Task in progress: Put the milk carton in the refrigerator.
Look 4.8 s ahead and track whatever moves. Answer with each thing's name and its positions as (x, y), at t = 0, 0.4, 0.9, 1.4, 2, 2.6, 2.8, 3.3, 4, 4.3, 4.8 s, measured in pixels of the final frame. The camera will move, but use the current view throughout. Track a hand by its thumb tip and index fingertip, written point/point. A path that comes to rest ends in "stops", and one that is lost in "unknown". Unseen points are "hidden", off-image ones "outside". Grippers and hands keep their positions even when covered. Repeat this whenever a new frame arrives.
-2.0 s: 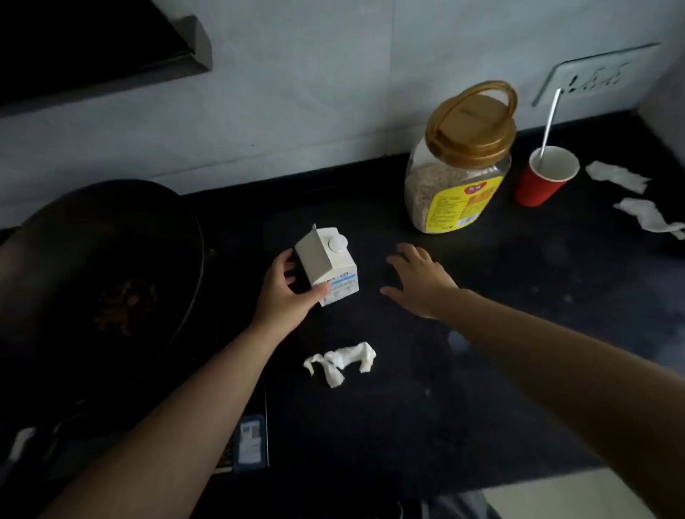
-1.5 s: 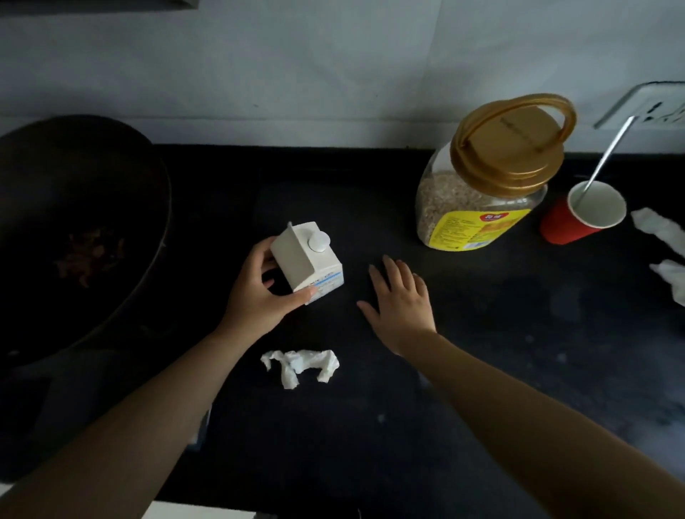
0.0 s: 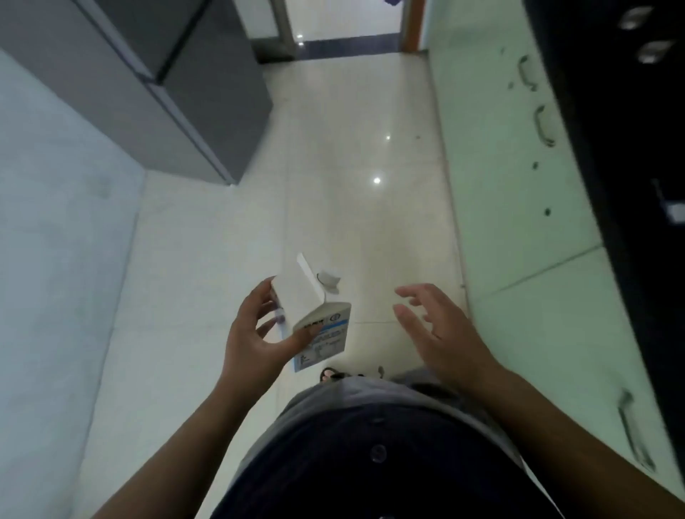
white and blue milk carton: (315, 317) (161, 295) (48, 94) outside outside outside outside outside outside outside outside
grey upper refrigerator door: (161, 27) (161, 27) (161, 27) (161, 27) outside outside outside outside outside outside outside
left hand: (314, 327)/(284, 277) (168, 297)/(132, 280) (58, 88)/(24, 89) outside outside outside outside outside outside outside outside
right hand: (395, 303)/(393, 291) (237, 243)/(240, 238) (106, 50)/(114, 54) outside outside outside outside outside outside outside outside

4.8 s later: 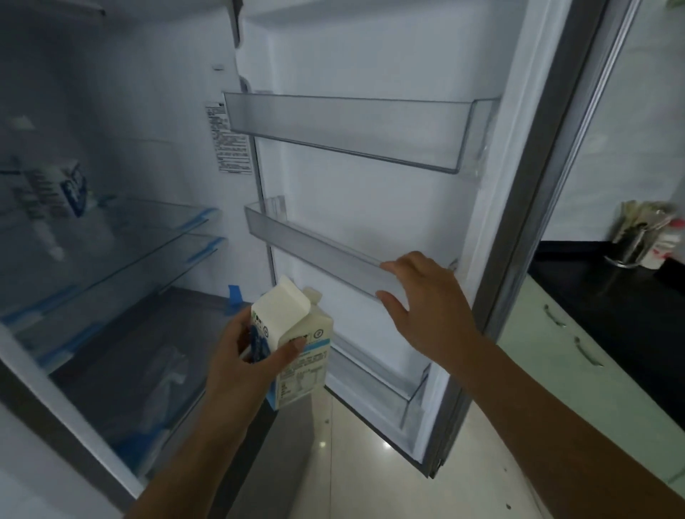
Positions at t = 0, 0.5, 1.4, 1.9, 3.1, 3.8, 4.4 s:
white and blue milk carton: (292, 342) (266, 270) (68, 235) (40, 249) (23, 221) hidden hidden
grey upper refrigerator door: (396, 214) (404, 200) (277, 235) stops
left hand: (297, 346)/(277, 312) (271, 292)/(255, 267) (82, 237)/(23, 225) (55, 235)/outside (44, 231)/outside (297, 203)/(292, 178) (353, 231)/(350, 209)
right hand: (380, 290)/(385, 269) (373, 251)/(382, 240) (130, 243)/(132, 241) (141, 244)/(142, 242) (147, 239)/(152, 241) (319, 206)/(326, 194) (415, 228)/(418, 214)

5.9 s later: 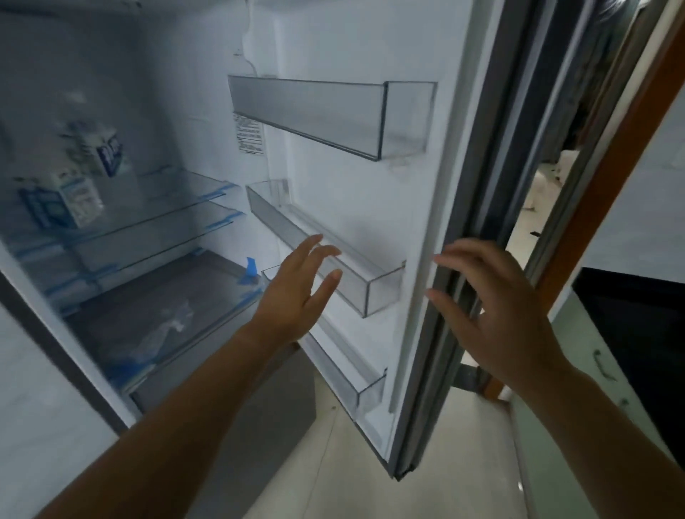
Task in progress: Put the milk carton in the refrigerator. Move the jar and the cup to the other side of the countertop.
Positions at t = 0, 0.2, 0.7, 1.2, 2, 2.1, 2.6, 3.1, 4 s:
grey upper refrigerator door: (380, 219) (384, 231) (332, 239) (186, 198) (114, 172) (109, 177) (120, 245) (120, 245) hidden
left hand: (337, 270)/(340, 252) (323, 277)/(320, 250) (249, 369)/(224, 328) (37, 336)/(6, 298) outside outside (41, 363)/(17, 361) outside unknown
right hand: (429, 287)/(434, 260) (451, 280)/(486, 231) (365, 324)/(384, 268) (135, 312)/(141, 238) (54, 259)/(43, 218) (55, 259)/(42, 220) (111, 315)/(87, 306) outside unknown

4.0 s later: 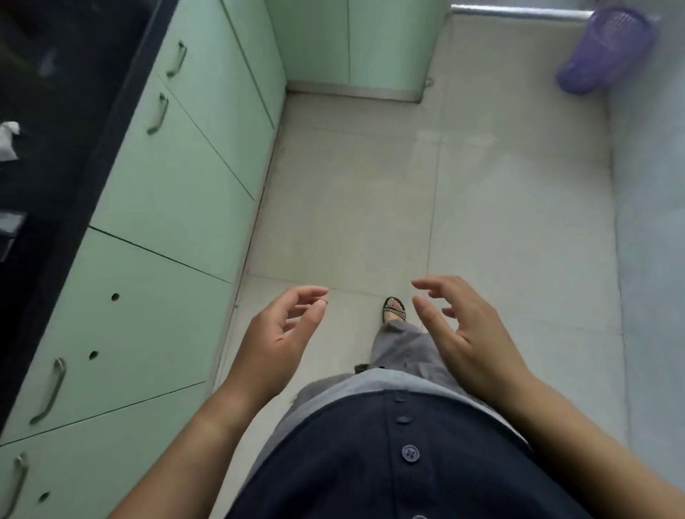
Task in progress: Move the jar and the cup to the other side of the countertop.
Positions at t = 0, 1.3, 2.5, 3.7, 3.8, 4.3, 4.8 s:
left hand: (321, 304)/(332, 293) outside (11, 52)/outside outside outside outside outside
right hand: (415, 298)/(408, 285) outside outside outside outside outside outside

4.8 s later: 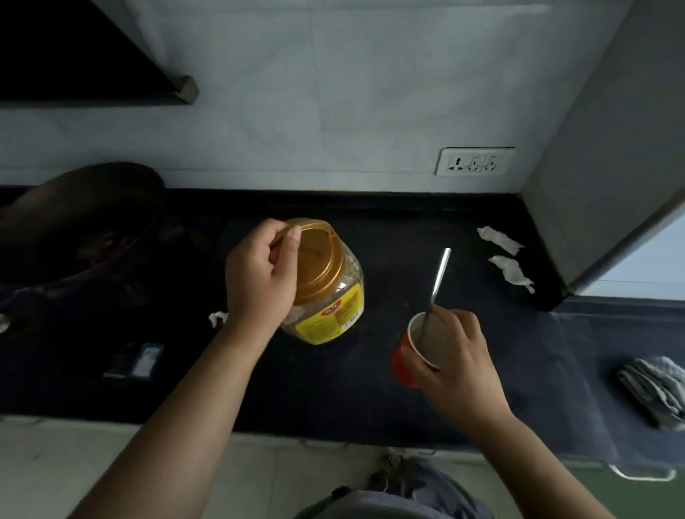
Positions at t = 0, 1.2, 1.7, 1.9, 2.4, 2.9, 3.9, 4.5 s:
oat jar with gold lid and yellow label: (319, 284) outside outside outside outside outside outside outside
red paper cup: (420, 349) outside outside outside outside outside outside outside
metal spoon: (436, 289) outside outside outside outside outside outside outside
left hand: (295, 228)/(300, 240) outside outside outside outside outside outside outside
right hand: (403, 347)/(427, 304) outside outside outside outside outside outside outside

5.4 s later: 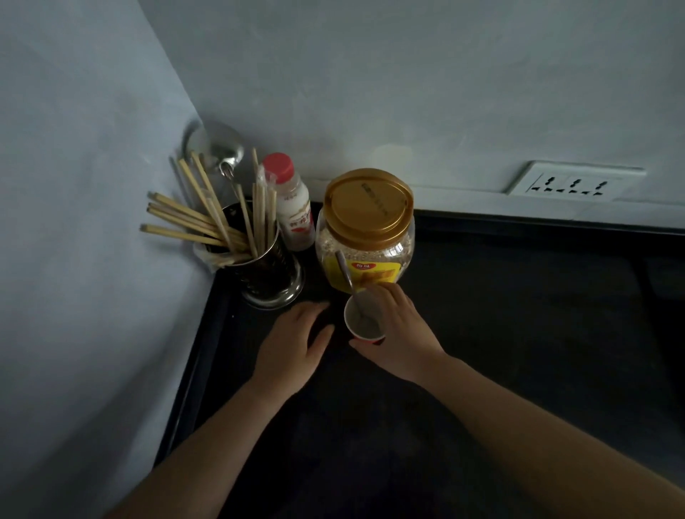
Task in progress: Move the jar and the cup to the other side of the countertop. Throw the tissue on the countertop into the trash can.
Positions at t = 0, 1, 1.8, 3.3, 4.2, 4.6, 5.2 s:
metal spoon: (349, 280) (269, 241) (237, 232) hidden hidden hidden hidden
left hand: (332, 326)/(327, 301) (260, 216)/(260, 219) (246, 227)/(240, 235) (380, 462)/(365, 404) unknown
right hand: (351, 343)/(363, 281) (343, 333)/(362, 274) (340, 330)/(362, 272) (437, 481)/(461, 432) unknown

